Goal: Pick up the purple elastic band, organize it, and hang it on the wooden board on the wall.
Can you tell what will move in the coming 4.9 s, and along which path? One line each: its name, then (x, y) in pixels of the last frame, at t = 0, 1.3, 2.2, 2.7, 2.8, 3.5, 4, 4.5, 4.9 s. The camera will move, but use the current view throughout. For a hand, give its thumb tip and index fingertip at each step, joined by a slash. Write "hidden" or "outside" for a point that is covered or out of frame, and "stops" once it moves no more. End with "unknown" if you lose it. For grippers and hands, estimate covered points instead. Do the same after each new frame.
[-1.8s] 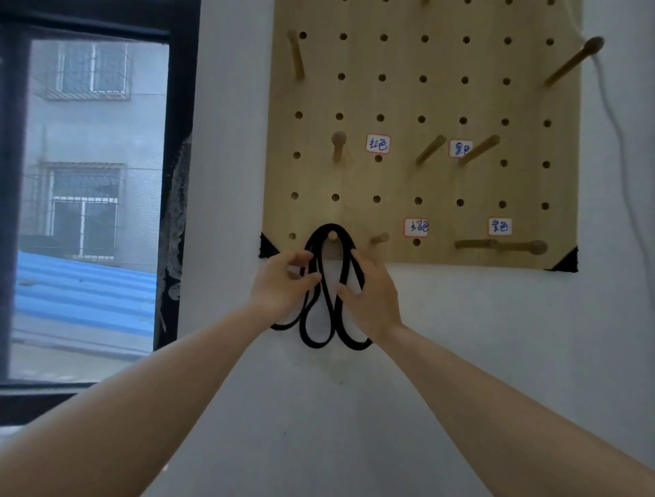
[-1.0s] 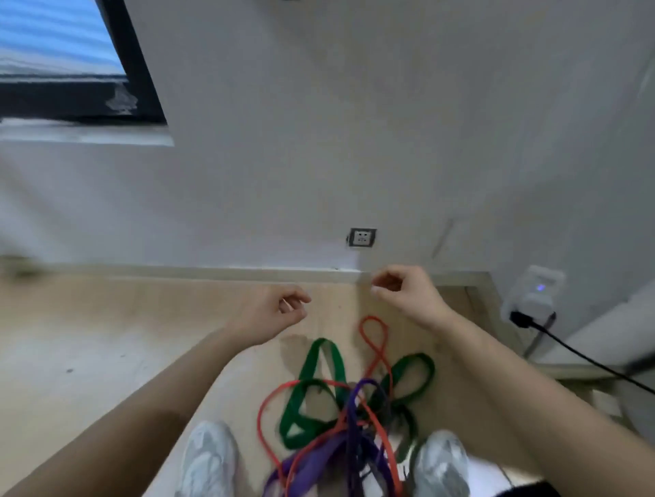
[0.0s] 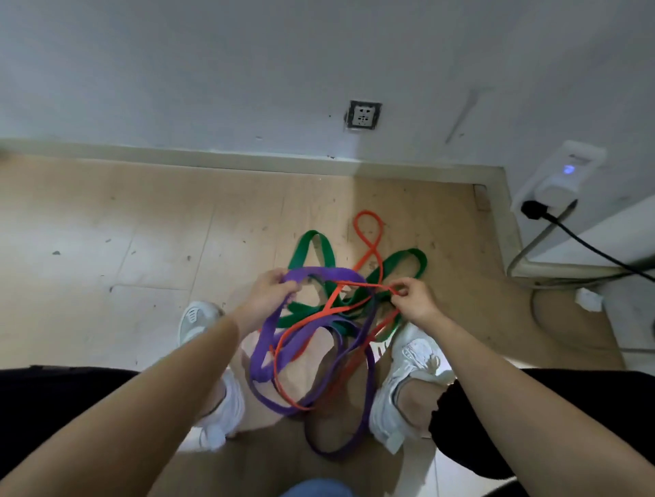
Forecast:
purple elastic band: (307, 333) (332, 244) (304, 210) (263, 148) (271, 137) (322, 141) (309, 142) (317, 162) (311, 171)
red elastic band: (338, 307) (299, 273) stops
left hand: (295, 291)/(297, 289) (305, 118)/(310, 105) (315, 119)/(305, 106) outside outside (289, 94)/(298, 3) (302, 78)/(321, 49) (330, 83)/(324, 112) (320, 97)/(301, 120)
right hand: (400, 302)/(391, 293) (361, 111)/(363, 98) (344, 93)/(332, 112) (311, 68)/(288, 72) (307, 81)/(284, 76) (332, 76)/(324, 87) (332, 79)/(321, 86) (335, 99)/(329, 113) (328, 118)/(321, 126)

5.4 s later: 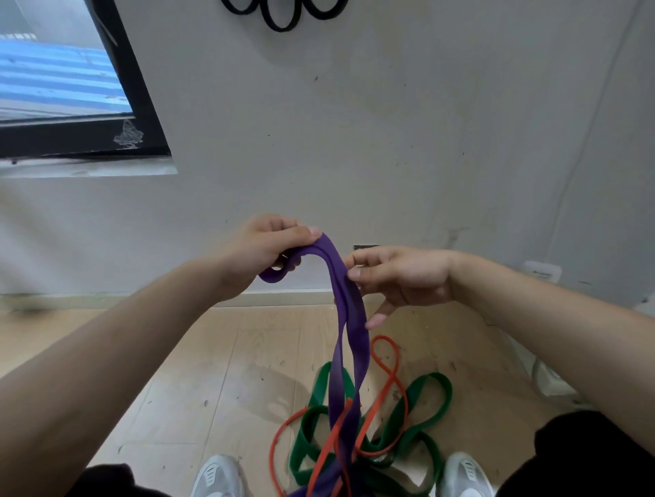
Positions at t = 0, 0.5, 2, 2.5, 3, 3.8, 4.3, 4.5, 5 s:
purple elastic band: (351, 328) (352, 326) (353, 276) (383, 278) (352, 288) (364, 272) (370, 295) (373, 328) (343, 344)
left hand: (322, 231)/(308, 253) (281, 217)/(278, 241) (303, 199)/(301, 183) (323, 259)/(323, 239) (340, 226)/(343, 211) (278, 178)/(278, 168) (343, 264)/(339, 222) (346, 268)/(346, 255) (341, 260)/(346, 244)
right hand: (347, 280)/(334, 282) (346, 279)/(334, 280) (345, 296)/(337, 281) (381, 237)/(368, 218) (354, 236)/(334, 257) (365, 248)/(350, 239) (363, 261)/(349, 248) (366, 272)/(351, 264) (366, 309)/(357, 295)

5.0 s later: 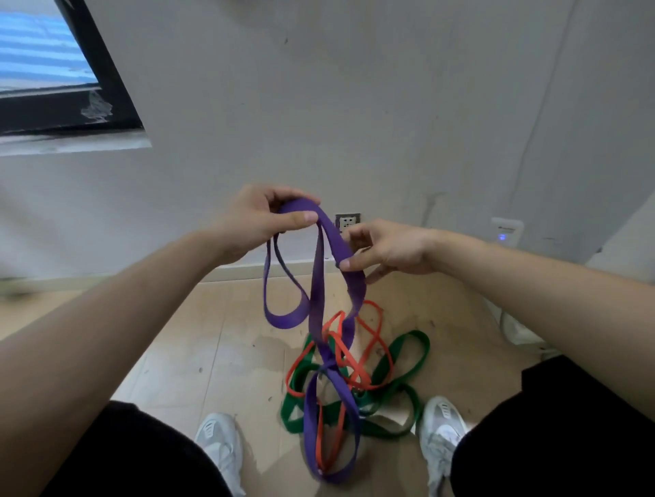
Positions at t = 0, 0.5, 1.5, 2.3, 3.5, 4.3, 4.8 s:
purple elastic band: (319, 297) (333, 292) (326, 292) (319, 160) (316, 269) (285, 325) (298, 339)
red elastic band: (348, 364) (348, 364) (348, 364) (348, 364) (348, 364) (351, 371) (342, 377)
left hand: (314, 219)/(318, 204) (288, 211)/(295, 193) (316, 250)/(319, 229) (257, 189)/(253, 175) (282, 209)/(285, 209) (260, 298)/(260, 292) (283, 308)/(279, 302)
right hand: (340, 265)/(332, 253) (326, 268)/(316, 254) (315, 240)/(311, 246) (350, 197)/(347, 186) (347, 293)/(341, 276) (372, 355)/(375, 343) (365, 364)/(357, 353)

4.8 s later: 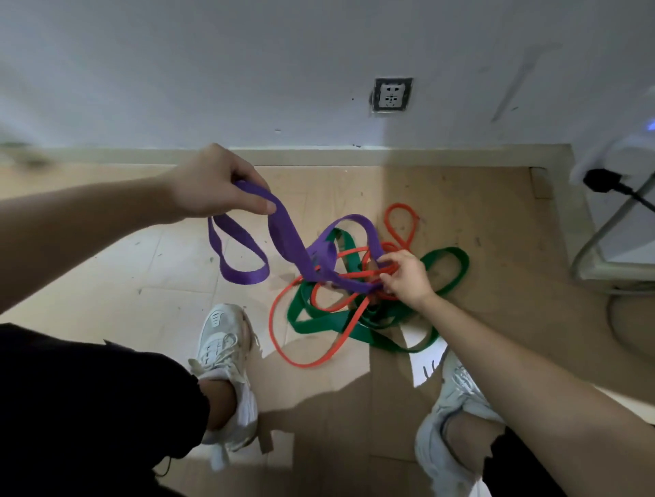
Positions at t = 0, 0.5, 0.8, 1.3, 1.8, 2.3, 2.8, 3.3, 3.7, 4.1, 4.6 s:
purple elastic band: (295, 251) (315, 252) (312, 253) (309, 247) (315, 224) (305, 177) outside (299, 133) (331, 51) (305, 95) (311, 121)
red elastic band: (353, 292) (360, 295) (373, 282) (385, 286) (372, 293) stops
left hand: (275, 208)/(272, 200) (290, 229)/(289, 219) (291, 224)/(290, 215) (290, 210)/(286, 199) (312, 188)/(309, 174) (264, 70)/(271, 44) outside outside outside outside outside
right hand: (384, 279)/(377, 266) (400, 284)/(396, 281) (413, 240)/(414, 236) (444, 291)/(449, 294) (387, 231)/(389, 208) (303, 141)/(307, 118) outside (306, 74)/(304, 47) outside (301, 3)/outside (318, 10)/outside

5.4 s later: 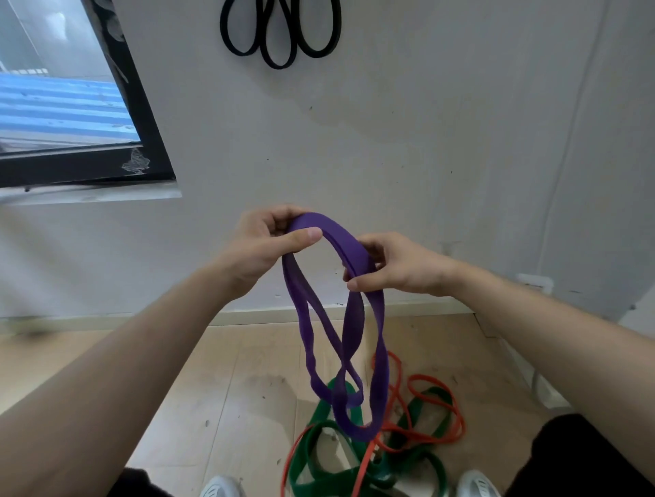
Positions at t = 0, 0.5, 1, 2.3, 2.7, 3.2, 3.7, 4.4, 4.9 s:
purple elastic band: (348, 318) (350, 302) (340, 323) (347, 251) (351, 320) (335, 322) (348, 322) (344, 234) (365, 257)
left hand: (321, 234)/(321, 224) (350, 257)/(349, 233) (336, 243)/(336, 231) (352, 273)/(348, 241) (329, 253)/(335, 223) (322, 240)/(334, 217) (317, 235)/(330, 214) (311, 273)/(320, 259) (348, 252)/(346, 226)
right hand: (351, 285)/(345, 268) (348, 263)/(346, 229) (372, 276)/(364, 270) (356, 260)/(353, 223) (376, 254)/(374, 252) (350, 270)/(348, 265) (345, 287)/(335, 262) (374, 248)/(375, 212) (366, 270)/(356, 254)

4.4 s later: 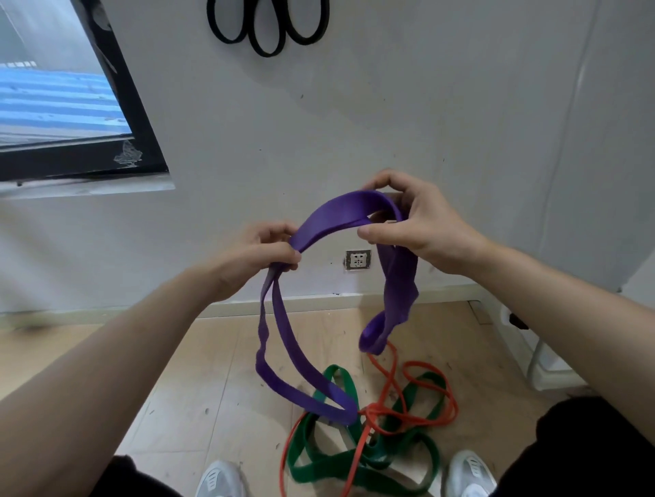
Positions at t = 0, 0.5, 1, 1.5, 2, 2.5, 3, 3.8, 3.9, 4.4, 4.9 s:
purple elastic band: (333, 220) (354, 242) (305, 305) (305, 311) (327, 323) (325, 233) (338, 281) (301, 259) (305, 244) (277, 300) (292, 298)
left hand: (301, 258)/(311, 246) (337, 237)/(335, 212) (303, 216)/(305, 197) (311, 226)/(314, 211) (305, 222)/(315, 209) (307, 251)/(308, 233) (327, 210)/(325, 198) (278, 205)/(273, 197) (275, 204)/(271, 198) (290, 213)/(286, 202) (326, 237)/(324, 222)
right hand: (363, 233)/(363, 198) (355, 255)/(346, 240) (361, 262)/(352, 266) (349, 273)/(343, 246) (340, 261)/(324, 262) (363, 229)/(354, 224) (359, 247)/(355, 256) (375, 230)/(366, 228) (383, 224)/(371, 222) (385, 226)/(377, 222) (330, 258)/(325, 246)

